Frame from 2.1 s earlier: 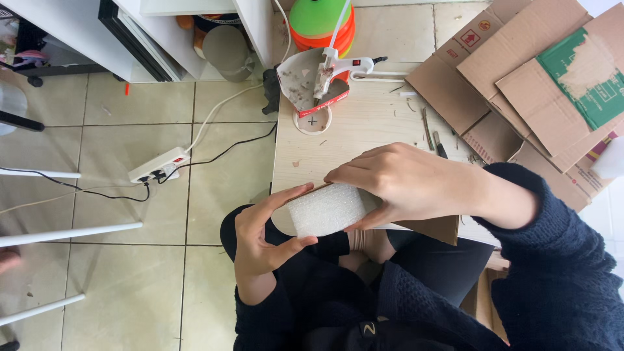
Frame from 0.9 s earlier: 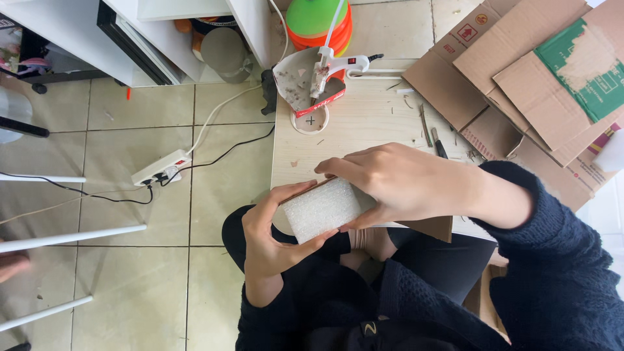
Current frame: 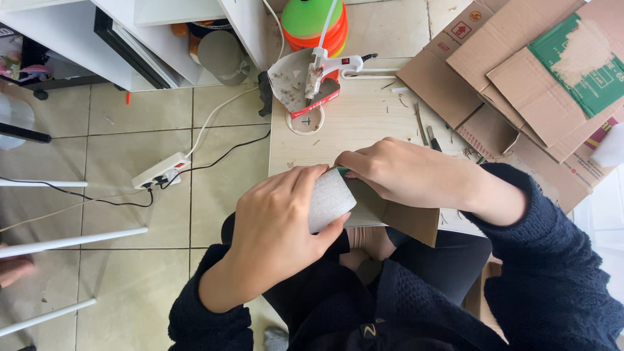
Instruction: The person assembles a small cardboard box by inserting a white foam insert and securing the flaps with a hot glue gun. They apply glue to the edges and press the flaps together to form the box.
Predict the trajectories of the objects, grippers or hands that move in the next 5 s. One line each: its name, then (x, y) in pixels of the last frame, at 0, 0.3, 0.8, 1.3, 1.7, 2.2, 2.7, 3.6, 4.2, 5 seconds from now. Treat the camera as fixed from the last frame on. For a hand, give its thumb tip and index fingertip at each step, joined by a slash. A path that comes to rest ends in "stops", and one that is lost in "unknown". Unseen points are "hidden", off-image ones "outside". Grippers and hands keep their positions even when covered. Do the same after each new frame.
white foam block: (329, 200) (324, 205) (317, 208) (317, 206) (318, 206) (317, 206) (317, 204) (317, 204) (318, 206) (326, 207)
folded cardboard piece with green print: (390, 208) (391, 210) (393, 208) (393, 207) (391, 208) (392, 207) (391, 207) (386, 211) (387, 212) (402, 224)
left hand: (344, 213)/(324, 172) (343, 223)/(319, 175) (224, 218)/(228, 212) (174, 176)/(179, 161) (295, 200)/(299, 194) (140, 170)/(154, 184) (298, 253)/(269, 175) (310, 240)/(279, 196) (319, 232)/(292, 195) (341, 220)/(320, 177)
right hand: (359, 177)/(356, 177) (360, 179)/(341, 175) (354, 180)/(341, 173) (354, 177)/(351, 179) (352, 176)/(350, 178) (351, 178)/(341, 172) (350, 180)/(340, 172) (348, 181)/(346, 176) (346, 181)/(352, 177) (349, 232)/(323, 170)

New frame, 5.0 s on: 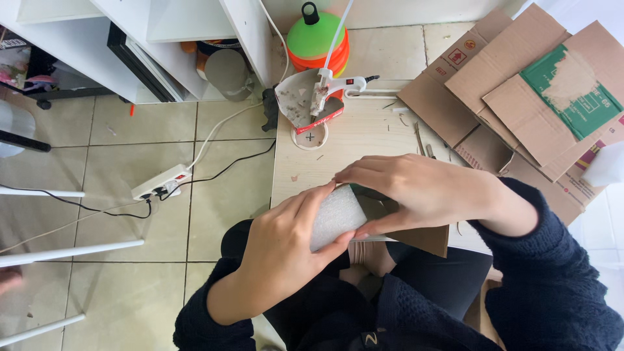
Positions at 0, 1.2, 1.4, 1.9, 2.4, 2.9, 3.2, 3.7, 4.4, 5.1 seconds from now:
white foam block: (335, 216) (329, 219) (327, 217) (325, 217) (324, 216) (326, 218) (326, 217) (325, 216) (326, 216) (322, 210)
folded cardboard piece with green print: (409, 234) (405, 232) (405, 232) (407, 233) (408, 234) (408, 236) (406, 235) (406, 236) (408, 236) (395, 208)
left hand: (350, 229)/(331, 188) (327, 246)/(332, 183) (318, 251)/(330, 185) (310, 253)/(317, 185) (326, 243)/(312, 182) (341, 237)/(323, 183) (336, 238)/(320, 185) (314, 248)/(307, 179) (329, 245)/(308, 173) (290, 233)/(273, 188)
right hand: (358, 241)/(333, 181) (360, 237)/(333, 190) (360, 235)/(335, 188) (362, 233)/(338, 185) (359, 235)/(334, 187) (359, 235)/(335, 188) (359, 234)/(335, 187) (361, 235)/(335, 187) (360, 233)/(337, 187) (377, 206)/(351, 149)

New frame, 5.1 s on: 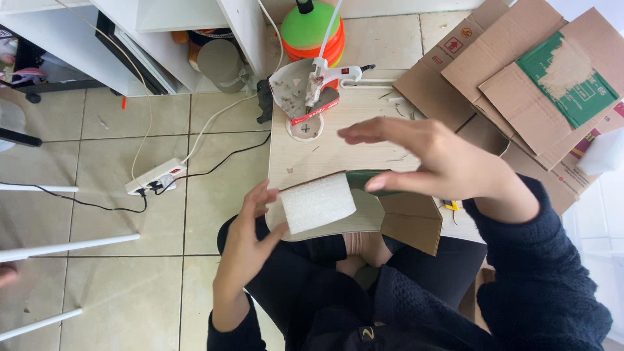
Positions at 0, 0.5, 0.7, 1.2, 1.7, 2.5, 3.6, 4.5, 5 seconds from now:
white foam block: (318, 203) (318, 203) (318, 203) (312, 200) (246, 245) (278, 162) (285, 163) stops
folded cardboard piece with green print: (392, 202) (392, 202) (392, 202) (387, 200) (312, 254) (283, 221) (290, 226) stops
white hot glue gun: (325, 79) (325, 79) (325, 79) (325, 79) (325, 79) (334, 97) (328, 138) (337, 139) (337, 144)
left hand: (285, 224)/(267, 180) (249, 206)/(249, 199) (266, 210)/(228, 164) (332, 228)/(307, 171) (252, 267)/(239, 220) (280, 162)/(280, 160) (285, 158)/(286, 159) stops
right hand: (371, 194)/(345, 137) (458, 177)/(450, 159) (466, 206)/(458, 183) (388, 254)/(406, 186) (336, 96)/(339, 73) (343, 117)/(355, 93) (346, 147)/(349, 136) (356, 148)/(357, 138) (354, 155)/(358, 145)

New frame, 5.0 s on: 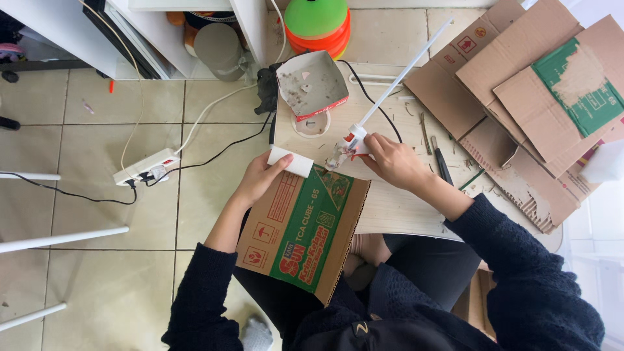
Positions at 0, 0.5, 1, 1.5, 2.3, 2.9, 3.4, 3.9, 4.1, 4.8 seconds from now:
white hot glue gun: (350, 145) (360, 140) (359, 142) (349, 144) (343, 141) (361, 141) (359, 144) (361, 147) (368, 142) (372, 141)
right hand: (364, 155)/(368, 145) (369, 153)/(377, 139) (375, 152)/(377, 142) (358, 157)/(365, 144) (357, 152)/(360, 138) (370, 154)/(378, 139) (373, 155)/(374, 142) (378, 157)/(378, 144) (385, 151)/(385, 139) (391, 151)/(388, 137)

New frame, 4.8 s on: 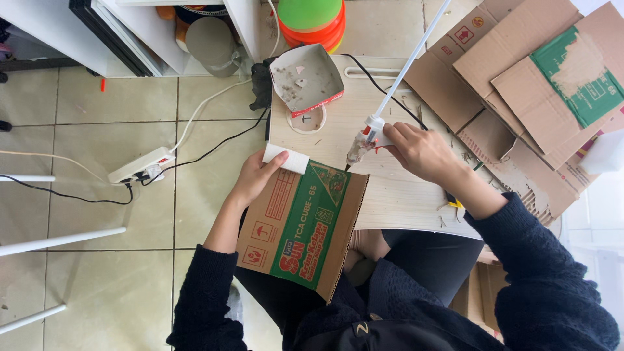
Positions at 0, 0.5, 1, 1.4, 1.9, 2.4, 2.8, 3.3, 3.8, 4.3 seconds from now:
white foam block: (286, 158) (286, 158) (286, 158) (285, 158) (286, 159) (286, 159) (285, 158) (246, 208) (256, 223) (338, 209)
folded cardboard piece with green print: (303, 226) (303, 226) (303, 227) (303, 226) (303, 227) (303, 226) (301, 219) (304, 237) (328, 235) (404, 224)
white hot glue gun: (369, 137) (366, 143) (360, 134) (366, 137) (358, 140) (374, 135) (378, 115) (330, 65) (335, 69) (350, 71)
left hand: (290, 153)/(289, 154) (292, 154)/(290, 154) (291, 153)/(287, 154) (290, 154)/(288, 154) (290, 153)/(288, 154) (291, 153)/(288, 154) (295, 159)/(277, 158) (246, 216)/(240, 198) (258, 240)/(247, 203) (349, 230)/(323, 191)
right hand: (389, 146)/(385, 132) (383, 152)/(382, 137) (375, 146)/(377, 131) (385, 145)/(383, 131) (376, 147)/(373, 135) (387, 149)/(391, 129) (381, 135)/(393, 112) (332, 80)/(347, 69) (359, 86)/(363, 75) (461, 203)/(385, 168)

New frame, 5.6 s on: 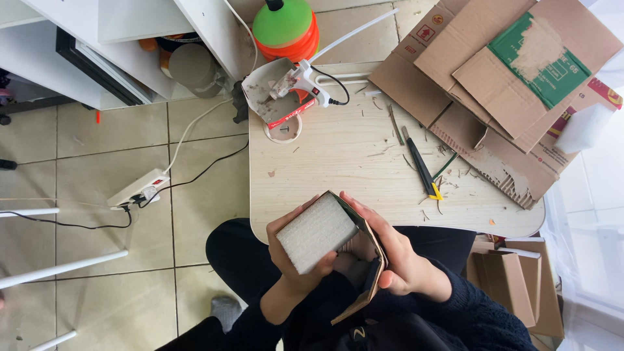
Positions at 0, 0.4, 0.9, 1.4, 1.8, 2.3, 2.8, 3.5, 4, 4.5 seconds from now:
white foam block: (317, 232) (325, 265) (327, 244) (331, 235) (332, 236) (337, 238) (339, 241) (349, 234) (364, 233) (369, 235)
folded cardboard piece with green print: (369, 253) (375, 287) (362, 273) (361, 270) (362, 270) (368, 274) (371, 278) (379, 269) (391, 265) (393, 266)
left hand: (335, 254)/(298, 210) (343, 296)/(307, 234) (348, 267)/(303, 221) (352, 259)/(308, 214) (353, 260)/(309, 215) (360, 262)/(317, 214) (360, 264)/(320, 214) (376, 256)/(324, 207) (344, 266)/(344, 205) (353, 263)/(344, 201)
right hand: (386, 281)/(357, 205) (405, 321)/(368, 234) (386, 296)/(362, 216) (382, 292)/(365, 212) (381, 295)/(365, 213) (389, 307)/(371, 212) (401, 308)/(371, 216) (409, 262)/(385, 204) (417, 243)/(392, 193) (411, 243)/(396, 193)

